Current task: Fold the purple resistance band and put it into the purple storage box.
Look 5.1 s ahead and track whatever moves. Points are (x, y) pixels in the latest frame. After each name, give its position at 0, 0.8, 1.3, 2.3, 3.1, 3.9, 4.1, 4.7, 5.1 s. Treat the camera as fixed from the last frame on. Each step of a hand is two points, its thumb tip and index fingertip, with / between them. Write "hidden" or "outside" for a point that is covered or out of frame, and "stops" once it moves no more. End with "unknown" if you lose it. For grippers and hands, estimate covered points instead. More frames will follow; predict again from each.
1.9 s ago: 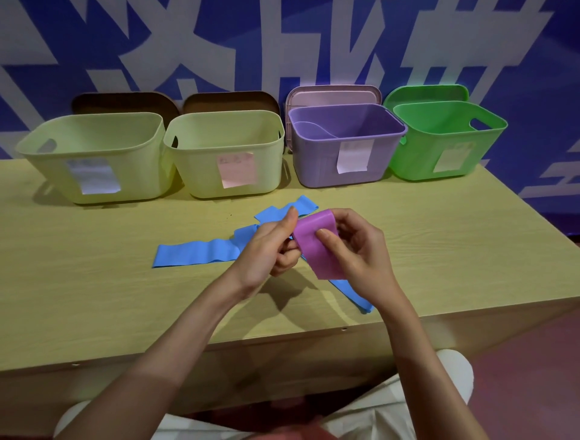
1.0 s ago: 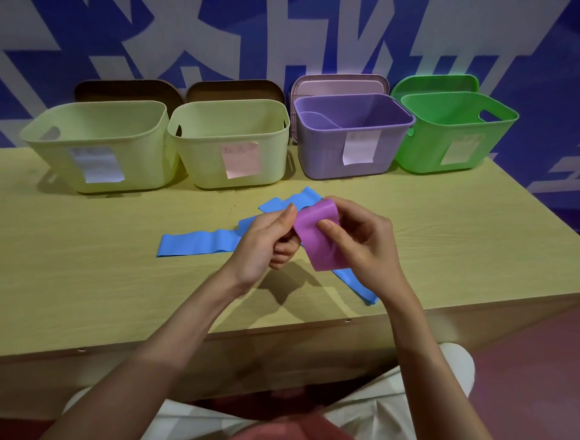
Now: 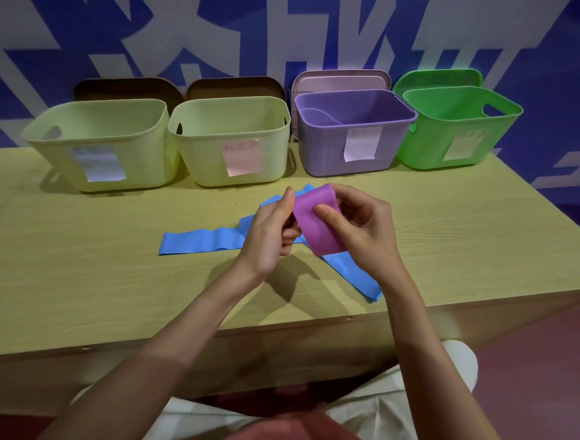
purple resistance band: (315, 220) (311, 210) (316, 218) (320, 208) (324, 216) (320, 219) (325, 205) (356, 119) (358, 111)
left hand: (292, 188)/(289, 221) (286, 186)/(290, 214) (296, 193)/(296, 229) (302, 204)/(305, 225) (301, 221)/(308, 226) (318, 230)/(317, 206) (323, 215)/(327, 197) (352, 125)/(349, 110) (354, 118)/(353, 115)
right hand: (315, 205)/(317, 188) (320, 207)/(320, 186) (323, 208)/(320, 190) (332, 200)/(335, 201) (332, 219)/(328, 195) (329, 221)/(324, 209) (332, 209)/(336, 184) (388, 138)/(391, 121) (390, 117)/(386, 111)

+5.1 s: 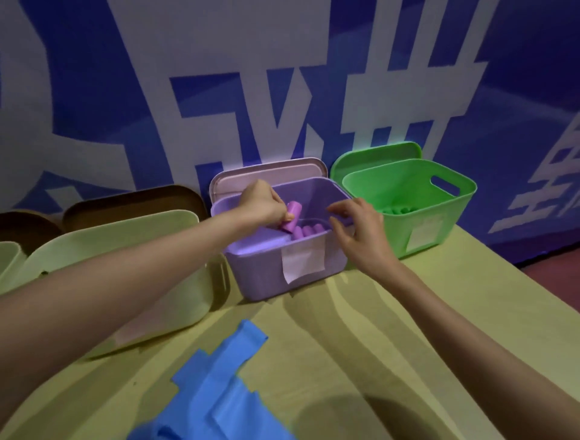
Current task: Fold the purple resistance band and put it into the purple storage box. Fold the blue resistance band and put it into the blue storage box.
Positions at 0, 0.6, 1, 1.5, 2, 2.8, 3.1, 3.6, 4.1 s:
purple resistance band: (292, 215) (285, 239) (286, 241) (286, 236) hidden hidden hidden hidden hidden
blue resistance band: (210, 386) (210, 386) (210, 386) (210, 386) (210, 386) (210, 386) (219, 349) (215, 354) (203, 383)
left hand: (290, 221)/(287, 219) (274, 234)/(277, 231) (280, 239)/(282, 236) (290, 213)/(277, 220) (236, 240)/(240, 233) outside outside outside outside
right hand: (331, 222)/(325, 213) (331, 214)/(322, 219) (332, 213)/(324, 220) (325, 206)/(324, 194) (286, 275)/(293, 241) (253, 340)/(261, 330) (257, 334)/(259, 343) (250, 328)/(260, 308) (228, 355)/(227, 347)

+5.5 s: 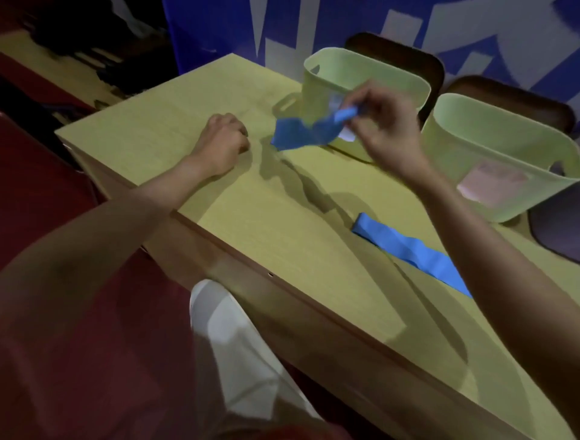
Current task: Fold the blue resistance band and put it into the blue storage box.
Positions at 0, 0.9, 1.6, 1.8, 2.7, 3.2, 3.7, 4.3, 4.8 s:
blue resistance band: (313, 133) (307, 200) (315, 212) (314, 212) (315, 214) (315, 211) (316, 211) (314, 206) (315, 205)
left hand: (240, 148)/(246, 148) (279, 142)/(282, 140) (316, 261)/(315, 258) (311, 276)/(309, 270) (304, 267)/(303, 274) (312, 275)/(306, 259) (310, 276)/(304, 253) (308, 257)/(306, 256) (311, 256)/(309, 253)
right hand: (350, 118)/(341, 110) (339, 261)/(333, 256) (328, 274)/(325, 266) (330, 272)/(329, 266) (330, 268)/(334, 269) (332, 260)/(331, 261) (328, 265)/(331, 265) (327, 256)/(328, 259) (329, 256)/(330, 255)

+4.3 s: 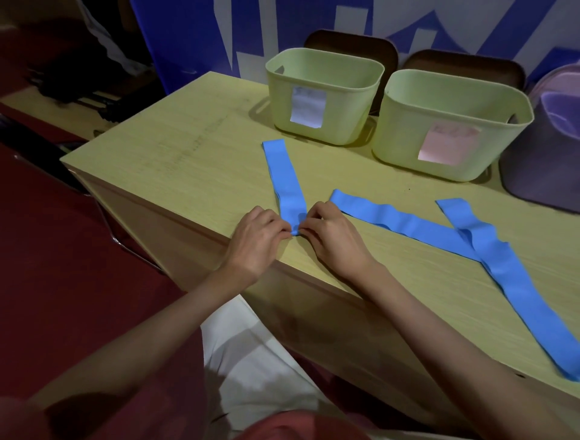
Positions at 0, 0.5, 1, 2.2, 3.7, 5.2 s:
blue resistance band: (285, 186) (286, 185) (286, 185) (287, 203) (424, 255) (445, 296)
left hand: (286, 232)/(284, 232) (288, 230)/(287, 229) (285, 224)/(285, 223) (284, 232)/(281, 233) (414, 200)/(413, 215) (454, 229)/(423, 269)
right hand: (303, 229)/(304, 232) (304, 228)/(306, 228) (304, 230)/(308, 228) (299, 232)/(298, 227) (437, 218)/(462, 180) (458, 277)/(453, 281)

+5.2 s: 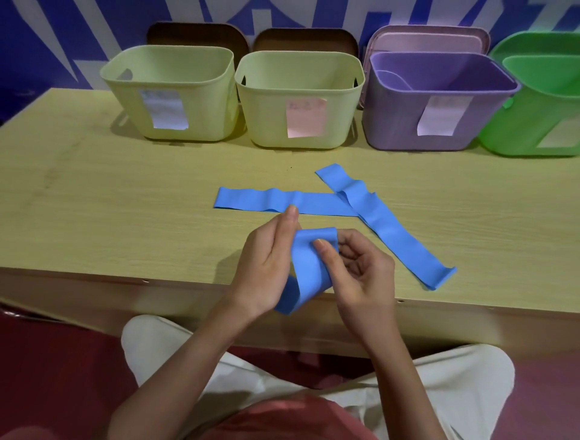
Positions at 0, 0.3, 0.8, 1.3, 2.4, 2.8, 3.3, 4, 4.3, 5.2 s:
blue resistance band: (308, 265) (303, 264) (305, 271) (304, 267) (307, 262) (300, 262) (308, 262) (308, 244) (313, 243) (324, 249)
left hand: (297, 203)/(289, 246) (287, 209)/(287, 246) (294, 214)/(287, 252) (295, 214)/(298, 253) (296, 203)/(284, 249) (286, 203)/(284, 248) (292, 198)/(280, 241) (286, 179)/(289, 213) (292, 177)/(298, 217) (315, 185)/(320, 235)
right hand: (315, 244)/(312, 249) (309, 246)/(308, 242) (311, 250)/(313, 248) (318, 250)/(315, 236) (321, 245)/(309, 237) (308, 247)/(313, 208) (313, 236)/(311, 228) (319, 228)/(325, 196) (317, 224)/(328, 213) (324, 226)/(336, 218)

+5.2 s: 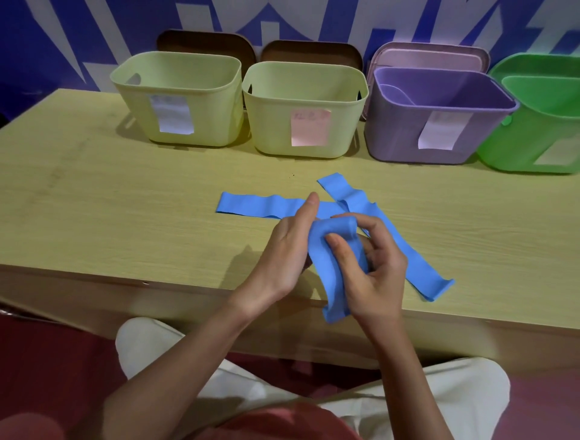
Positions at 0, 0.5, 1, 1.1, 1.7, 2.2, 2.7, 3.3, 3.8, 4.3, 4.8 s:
blue resistance band: (326, 257) (322, 253) (331, 256) (332, 256) (327, 253) (326, 243) (328, 249) (333, 230) (337, 238) (328, 231) (344, 232)
left hand: (319, 194)/(322, 244) (307, 213)/(309, 238) (321, 204)/(314, 249) (323, 204)/(318, 250) (317, 201)/(306, 243) (307, 197)/(313, 233) (322, 198)/(303, 246) (313, 191)/(314, 229) (325, 214)/(311, 252) (307, 209)/(320, 239) (332, 226)/(337, 236)
right hand: (327, 234)/(338, 227) (323, 239)/(334, 205) (331, 236)/(335, 227) (332, 236)/(335, 225) (326, 239)/(331, 227) (329, 237)/(340, 208) (325, 239)/(329, 224) (332, 233)/(341, 193) (327, 240)/(339, 220) (334, 242)/(340, 217) (345, 235)/(357, 223)

